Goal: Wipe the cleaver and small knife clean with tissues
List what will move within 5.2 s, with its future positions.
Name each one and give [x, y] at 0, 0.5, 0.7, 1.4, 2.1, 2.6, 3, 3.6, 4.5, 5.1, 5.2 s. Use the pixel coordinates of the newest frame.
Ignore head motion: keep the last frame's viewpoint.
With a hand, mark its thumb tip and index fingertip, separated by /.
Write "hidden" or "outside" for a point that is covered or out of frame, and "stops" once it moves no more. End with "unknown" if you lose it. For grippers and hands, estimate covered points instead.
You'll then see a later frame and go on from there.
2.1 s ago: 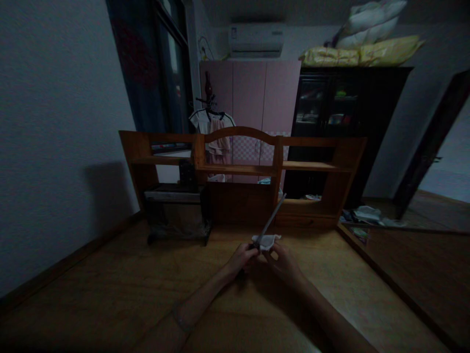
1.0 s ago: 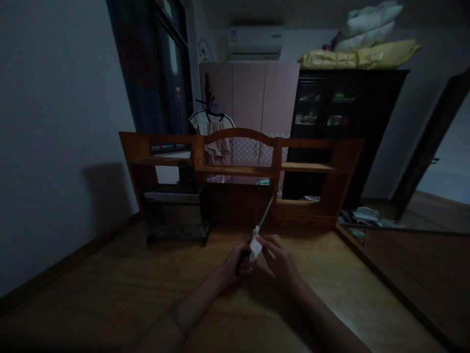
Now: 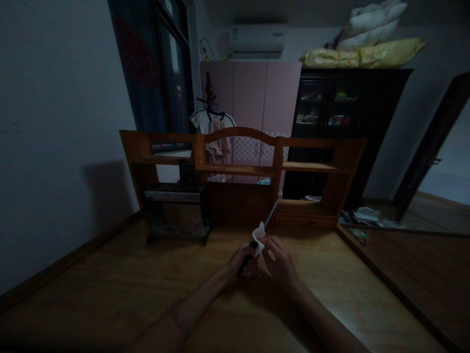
black-handled sharpening steel: [262, 233] [267, 239] [265, 237] [273, 237] [264, 231] [263, 238] [260, 242] [255, 242] [259, 239] stops
white tissue: [259, 238] [269, 246] [267, 243] [265, 239] [268, 242] [268, 238] [258, 241] [258, 241] [260, 247] stops
left hand: [257, 251]/[255, 256] [259, 262]/[263, 257] [258, 260]/[263, 256] [256, 265]/[262, 269] [254, 258]/[259, 260] [256, 256]/[255, 259] [258, 256]/[256, 262] [255, 254]/[252, 259] [257, 250]/[254, 257] [262, 249]/[257, 260] [262, 249]/[257, 260]
right hand: [266, 248]/[257, 242] [264, 252]/[263, 255] [263, 252]/[264, 255] [265, 249]/[265, 252] [267, 248]/[267, 254] [273, 244]/[266, 243] [265, 250]/[258, 250] [266, 253]/[261, 256] [262, 256]/[258, 259] stops

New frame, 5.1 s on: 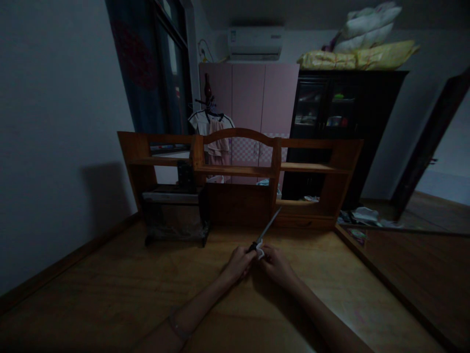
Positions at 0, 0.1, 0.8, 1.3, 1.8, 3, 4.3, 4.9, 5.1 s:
white tissue: [259, 250] [260, 250] [260, 252] [260, 253] [260, 254] hidden [268, 230] [262, 238] [266, 240]
left hand: [260, 250]/[256, 261] [260, 250]/[256, 261] [260, 254]/[262, 257] [260, 254]/[262, 258] [259, 254]/[261, 258] [259, 245]/[259, 252] [255, 242]/[254, 253] [255, 241]/[251, 253] [258, 243]/[256, 255]

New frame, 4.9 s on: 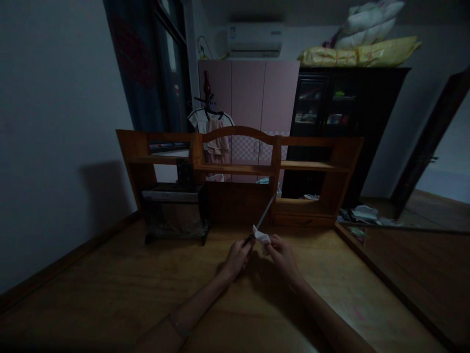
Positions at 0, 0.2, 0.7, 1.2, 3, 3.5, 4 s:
black-handled sharpening steel: [255, 233] [261, 232] [261, 232] [256, 227] [155, 161] [143, 144] [131, 129]
left hand: [255, 239]/[251, 251] [258, 242]/[256, 253] [257, 241]/[256, 253] [254, 238]/[256, 247] [164, 158]/[164, 158] unknown

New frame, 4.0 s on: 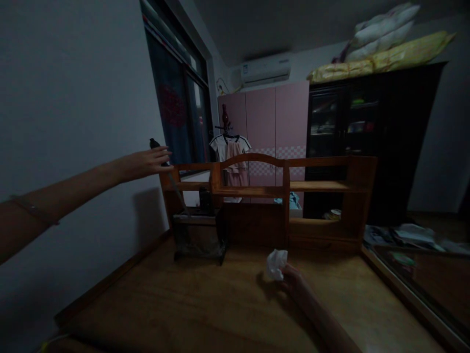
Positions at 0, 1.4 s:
black-handled sharpening steel: [168, 173] [191, 192]
left hand: [160, 163]/[168, 166] [193, 197]/[197, 202]

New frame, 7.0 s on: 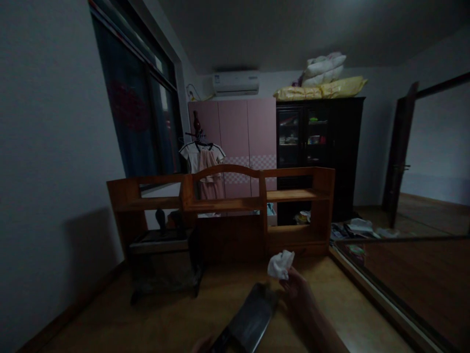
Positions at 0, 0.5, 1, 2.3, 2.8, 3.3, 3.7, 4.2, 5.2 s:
white tissue: hidden hidden [285, 263] [275, 263] [282, 270] [279, 269] [257, 276] [255, 272] [265, 291]
black-handled steel cleaver: hidden hidden [266, 301] [259, 306] [258, 309] [260, 314] [259, 318] [257, 317] [253, 317]

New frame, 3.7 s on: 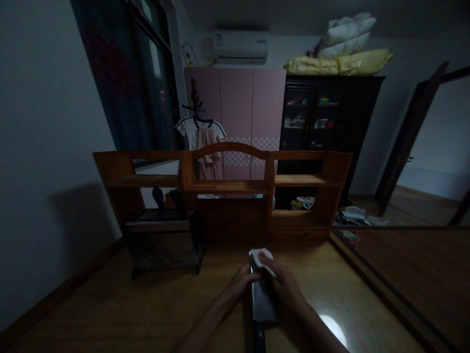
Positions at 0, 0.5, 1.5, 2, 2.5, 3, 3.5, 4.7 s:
white tissue: [261, 259] [259, 255] [270, 273] [270, 284] [263, 295] [259, 292] [274, 302] [261, 305]
black-handled steel cleaver: [261, 296] [259, 296] [257, 297] [256, 294] [259, 283] [259, 284] [259, 291] [260, 288]
left hand: [261, 276]/[263, 267] [260, 280]/[263, 263] [254, 270]/[262, 269] [256, 262]/[266, 272] [257, 263]/[264, 267] [259, 265]/[262, 268] stops
right hand: [269, 277]/[263, 256] [260, 270]/[255, 252] [261, 293]/[261, 267] [259, 307]/[262, 279] [253, 319]/[256, 291] [247, 320]/[246, 292] [261, 323]/[261, 298] [255, 332]/[252, 306]

